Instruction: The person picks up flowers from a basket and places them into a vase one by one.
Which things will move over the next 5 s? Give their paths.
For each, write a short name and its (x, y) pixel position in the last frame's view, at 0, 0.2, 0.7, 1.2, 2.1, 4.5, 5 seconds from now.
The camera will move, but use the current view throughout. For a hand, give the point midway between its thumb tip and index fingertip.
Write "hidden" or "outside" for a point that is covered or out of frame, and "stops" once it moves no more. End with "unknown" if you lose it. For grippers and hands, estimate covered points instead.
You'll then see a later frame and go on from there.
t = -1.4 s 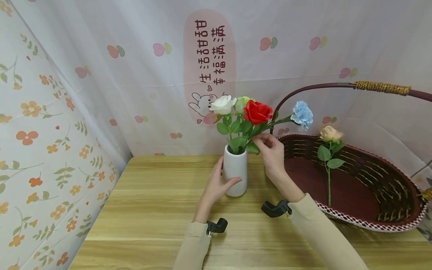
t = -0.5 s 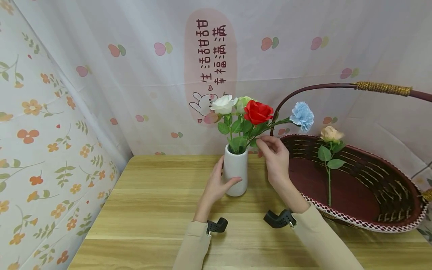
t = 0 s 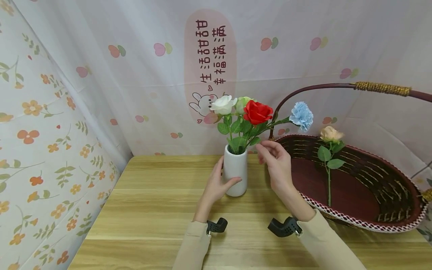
right hand: (262, 145) (263, 149) (271, 155) (286, 159) (329, 147) unknown

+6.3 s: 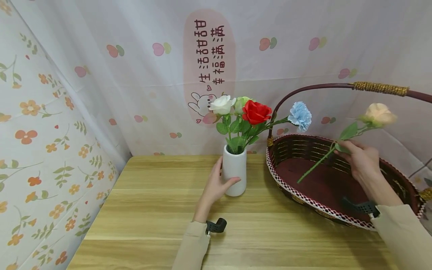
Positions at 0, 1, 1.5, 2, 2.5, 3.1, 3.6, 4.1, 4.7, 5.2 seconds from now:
peach rose with green stem: (348, 137) (336, 143) (327, 146) (328, 141) (335, 131) (328, 125) (309, 124) (295, 121) (282, 124) (276, 127)
right hand: (344, 139) (330, 148) (322, 152) (318, 145) (320, 130) (306, 126) (289, 128) (279, 126) (267, 131) (262, 135)

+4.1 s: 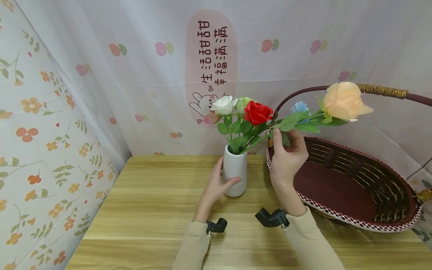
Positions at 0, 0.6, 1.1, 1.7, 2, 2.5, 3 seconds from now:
peach rose with green stem: (297, 121) (284, 125) (277, 128) (272, 126) (269, 129) stops
right hand: (281, 127) (269, 131) (264, 135) (258, 138) (255, 141) (256, 143) (257, 148)

